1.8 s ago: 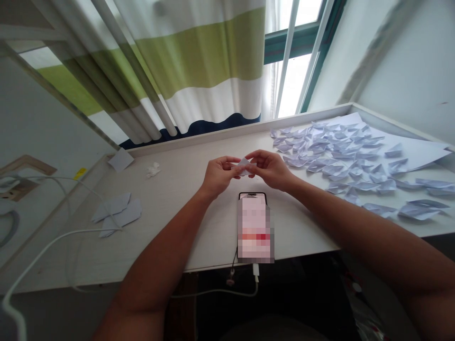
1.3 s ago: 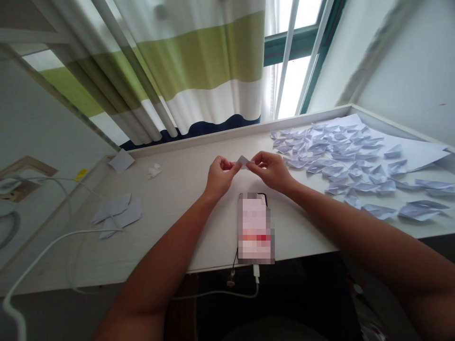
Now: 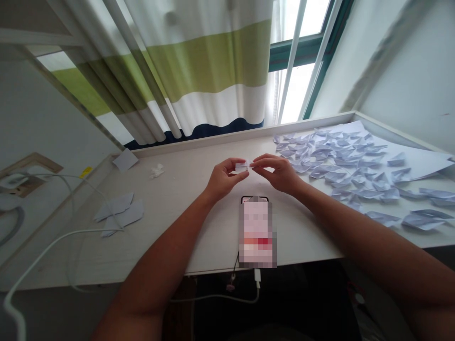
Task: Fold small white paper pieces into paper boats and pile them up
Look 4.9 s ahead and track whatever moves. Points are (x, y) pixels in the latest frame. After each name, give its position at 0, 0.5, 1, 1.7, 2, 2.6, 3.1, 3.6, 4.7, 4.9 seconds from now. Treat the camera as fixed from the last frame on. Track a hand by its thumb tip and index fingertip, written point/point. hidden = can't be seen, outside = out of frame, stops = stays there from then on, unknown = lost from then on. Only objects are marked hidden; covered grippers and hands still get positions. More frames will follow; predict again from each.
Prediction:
small white folded paper boat: (242, 168) (248, 164) (247, 167) (245, 170) (245, 167) (248, 167) (248, 167) (247, 172) (248, 159) (247, 158)
left hand: (252, 174)/(247, 164) (248, 164)/(245, 165) (254, 169)/(246, 164) (253, 169)/(245, 171) (252, 167)/(243, 169) (251, 170)/(246, 172) (251, 167)/(242, 166) (252, 167)/(249, 169) (246, 164)/(239, 166) (247, 163)/(241, 164)
right hand: (251, 169)/(248, 170) (251, 166)/(251, 166) (247, 169)/(254, 164) (250, 167)/(246, 162) (251, 166)/(249, 164) (252, 165)/(252, 168) (248, 168)/(252, 161) (247, 170)/(250, 169) (256, 158)/(256, 160) (255, 158)/(255, 160)

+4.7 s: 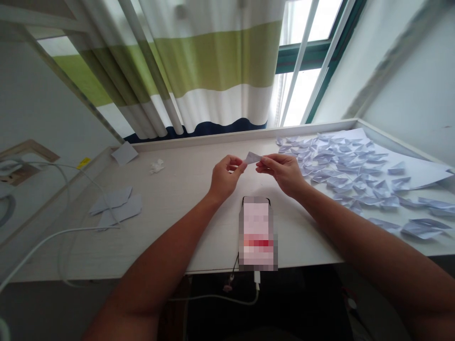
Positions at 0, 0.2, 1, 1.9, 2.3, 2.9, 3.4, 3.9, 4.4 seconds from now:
small white folded paper boat: (252, 159) (251, 158) (250, 161) (256, 163) (253, 169) (255, 169) (251, 171) stops
left hand: (249, 164)/(242, 165) (250, 163)/(244, 164) (247, 161)/(239, 160) (253, 168)/(253, 170) (256, 176)/(253, 167) (258, 177)/(252, 171) (255, 173)/(255, 169) (252, 170)/(254, 169) (255, 171)/(251, 166)
right hand: (261, 158)/(259, 161) (259, 158)/(259, 161) (254, 165)/(257, 170) (255, 164)/(257, 159) (251, 171)/(252, 166) (251, 173)/(251, 163) (248, 175)/(246, 167) (251, 172)/(247, 173) (251, 168)/(253, 170)

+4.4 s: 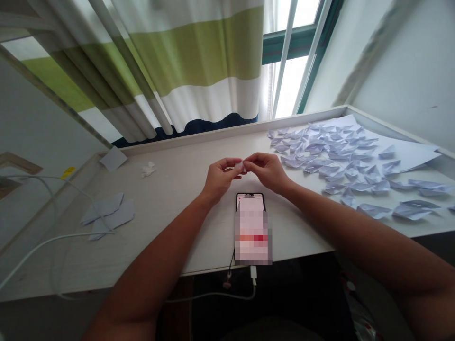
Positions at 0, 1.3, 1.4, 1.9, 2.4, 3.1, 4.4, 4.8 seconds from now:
left hand: (246, 166)/(242, 162) (248, 172)/(242, 172) (245, 168)/(238, 168) (246, 167)/(238, 161) (244, 158)/(236, 165) (248, 162)/(239, 158) (236, 167)/(236, 167) (243, 167)/(243, 164)

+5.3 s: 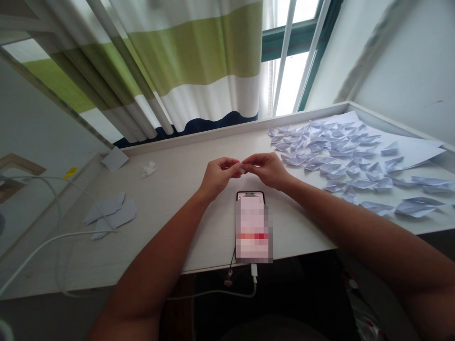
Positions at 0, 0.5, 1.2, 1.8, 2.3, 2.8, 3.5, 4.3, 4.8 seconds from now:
small white folded paper boat: (242, 169) (244, 160) (242, 166) (242, 160) (241, 163) (244, 168) (244, 165) (245, 158) (243, 160)
left hand: (246, 164)/(242, 165) (245, 163)/(245, 163) (249, 169)/(246, 161) (243, 161)/(244, 157) (251, 164)/(237, 155) (254, 166)/(249, 173) (246, 161)/(244, 163) (245, 159)/(238, 161) (249, 164)/(239, 162)
right hand: (240, 167)/(240, 167) (243, 158)/(243, 162) (241, 167)/(243, 175) (239, 164)/(241, 160) (241, 162)/(238, 160) (239, 164)/(244, 170) (243, 159)/(247, 164) (251, 152)/(252, 156) (243, 161)/(246, 162)

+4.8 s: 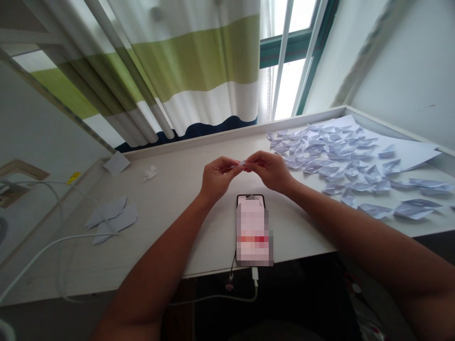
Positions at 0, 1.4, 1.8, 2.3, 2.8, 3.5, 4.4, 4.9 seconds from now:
small white folded paper boat: (242, 164) (242, 168) (242, 169) (244, 169) (244, 167) (244, 174) (246, 174) (263, 155)
left hand: (248, 168)/(239, 166) (247, 165)/(242, 160) (247, 169)/(245, 172) (249, 169)/(249, 172) (249, 170)/(247, 167) (248, 175)/(245, 176) (245, 169)/(246, 169) (266, 157)/(259, 158)
right hand: (243, 165)/(246, 166) (243, 166)/(248, 165) (241, 168)/(245, 165) (242, 169)/(244, 170) (244, 163)/(241, 162) (241, 174)/(239, 170) (246, 168)/(249, 171) (262, 155)/(265, 155)

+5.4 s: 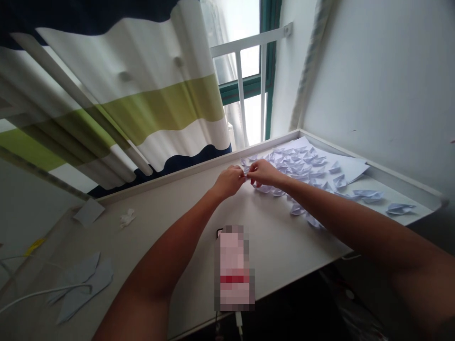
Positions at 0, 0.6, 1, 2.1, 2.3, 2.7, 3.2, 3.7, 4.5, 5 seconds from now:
white paper square: (78, 274) (78, 274) (78, 274) (83, 271) (97, 261) (195, 178) (218, 197) (221, 209) (219, 208) (218, 207)
left hand: (245, 178)/(245, 182) (234, 166)/(236, 173) (145, 220)/(148, 233) (52, 305)/(59, 287) outside/(30, 293) (184, 204)/(185, 204) (214, 203)/(213, 210) (207, 214)/(214, 216) (219, 211)/(215, 210) (217, 207)/(213, 215)
right hand: (247, 180)/(249, 181) (251, 170)/(252, 172) (161, 217)/(161, 224) (77, 282)/(87, 279) (88, 256)/(98, 253) (197, 181)/(204, 184) (217, 195)/(222, 198) (220, 197)/(227, 200) (214, 203)/(218, 206) (214, 202)/(216, 202)

